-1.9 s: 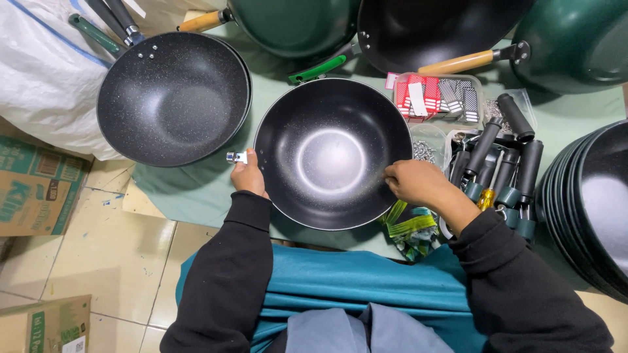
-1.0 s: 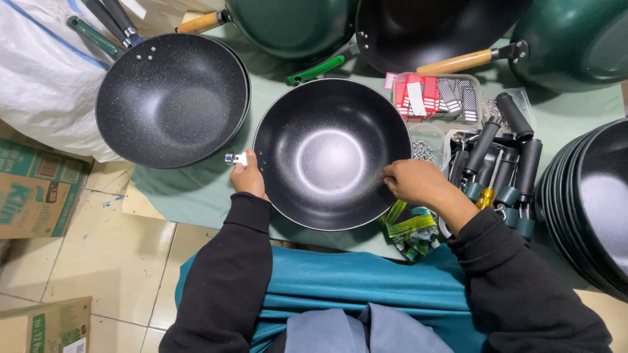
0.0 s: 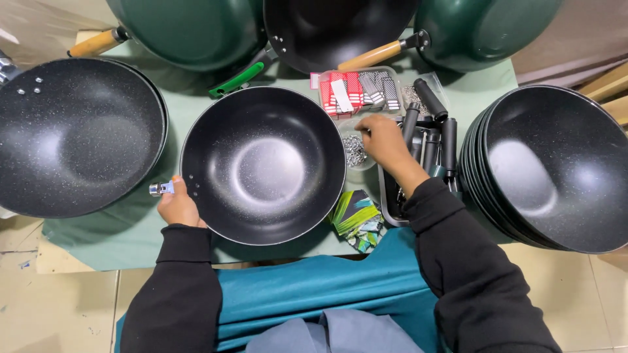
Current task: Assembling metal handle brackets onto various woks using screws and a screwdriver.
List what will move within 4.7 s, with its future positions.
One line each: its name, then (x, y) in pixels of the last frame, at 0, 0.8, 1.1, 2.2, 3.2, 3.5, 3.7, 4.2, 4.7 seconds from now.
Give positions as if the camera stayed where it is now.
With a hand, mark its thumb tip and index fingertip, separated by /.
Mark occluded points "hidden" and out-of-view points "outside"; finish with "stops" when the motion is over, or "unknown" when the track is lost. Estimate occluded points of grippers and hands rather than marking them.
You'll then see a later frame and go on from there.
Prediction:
right hand: (364, 131)/(357, 129) (356, 145)/(352, 145) (350, 145)/(347, 145) (352, 149)/(348, 145) (353, 134)/(353, 133) (352, 147)/(350, 143) stops

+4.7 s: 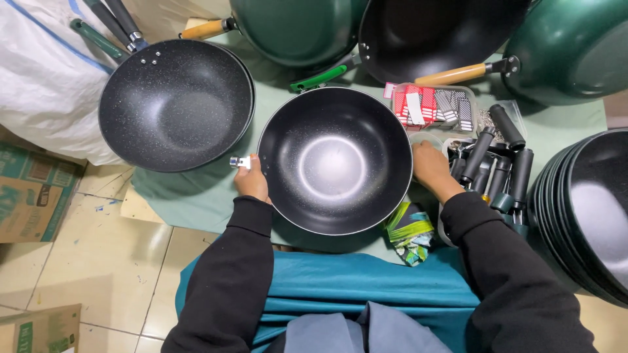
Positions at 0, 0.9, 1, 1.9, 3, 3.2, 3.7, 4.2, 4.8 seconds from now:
right hand: (414, 156)/(416, 156) (303, 180)/(307, 176) (275, 181)/(277, 180) (277, 151)/(279, 149) (270, 156)/(270, 153) (268, 156)/(269, 154) stops

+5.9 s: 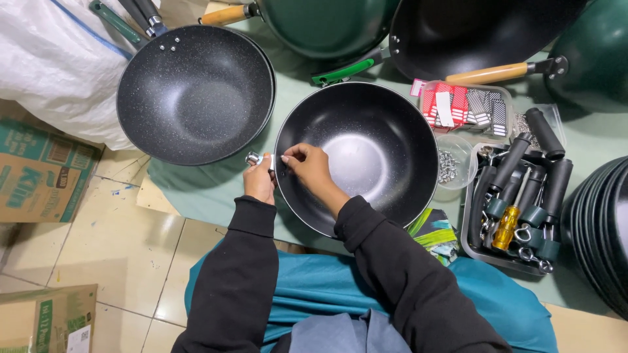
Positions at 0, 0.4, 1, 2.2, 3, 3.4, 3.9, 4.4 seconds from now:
left hand: (269, 153)/(271, 163) (271, 153)/(272, 162) (269, 172)/(268, 172) (273, 166)/(271, 159) (274, 163)/(270, 158) (275, 157)/(272, 154) (276, 161)/(273, 154) (278, 167)/(277, 160)
right hand: (285, 159)/(286, 156) (290, 164)/(285, 154) (275, 193)/(284, 154) stops

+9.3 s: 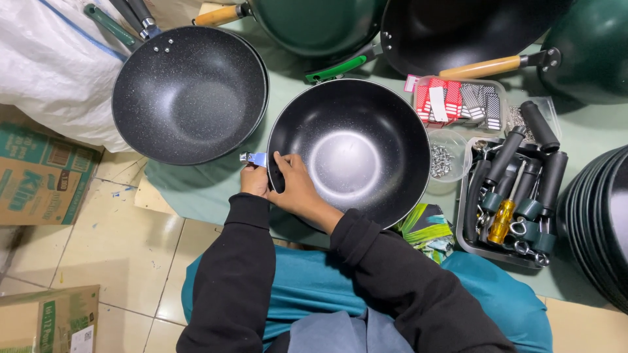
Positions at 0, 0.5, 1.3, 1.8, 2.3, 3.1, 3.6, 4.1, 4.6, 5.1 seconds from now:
green wok with black interior, no handle: (348, 156) (348, 156) (349, 157) (349, 156) (349, 157) (344, 156) (333, 159) (363, 150) (402, 160) (374, 169)
chrome handle bracket: (253, 158) (254, 158) (255, 158) (255, 158) (256, 158) (253, 160) (251, 166) (400, 136) (489, 142) (460, 150)
left hand: (274, 160)/(269, 157) (277, 155)/(270, 152) (278, 162)/(273, 160) (274, 158)/(271, 159) (276, 157)/(272, 158) (273, 165)/(265, 156) (262, 150)/(261, 143) (384, 112)/(386, 109) (469, 125)/(467, 123) (442, 138)/(442, 137)
right hand: (272, 192)/(277, 153) (272, 194)/(276, 153) (271, 194)/(276, 153) (272, 194)/(276, 153) (273, 194)/(278, 153) (277, 200)/(274, 155) (281, 203)/(271, 146) (378, 177)/(381, 147) (457, 179)/(464, 146) (451, 159)/(442, 161)

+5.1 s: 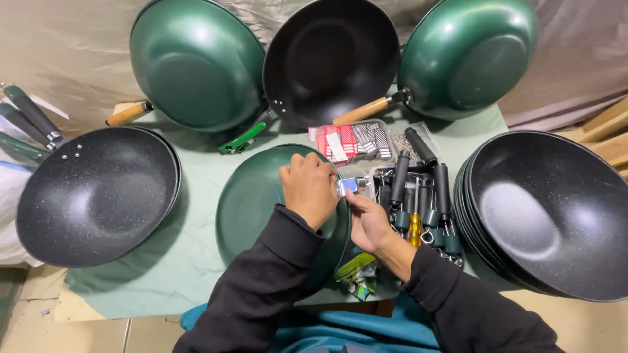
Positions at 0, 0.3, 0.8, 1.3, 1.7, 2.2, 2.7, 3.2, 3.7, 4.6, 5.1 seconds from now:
right hand: (348, 194)/(340, 198) (343, 198)/(347, 205) (339, 200)/(342, 204) (340, 202)/(341, 204) (340, 203)/(338, 202) (337, 199)/(333, 197) (338, 201)/(335, 200) (340, 203)/(336, 202) stops

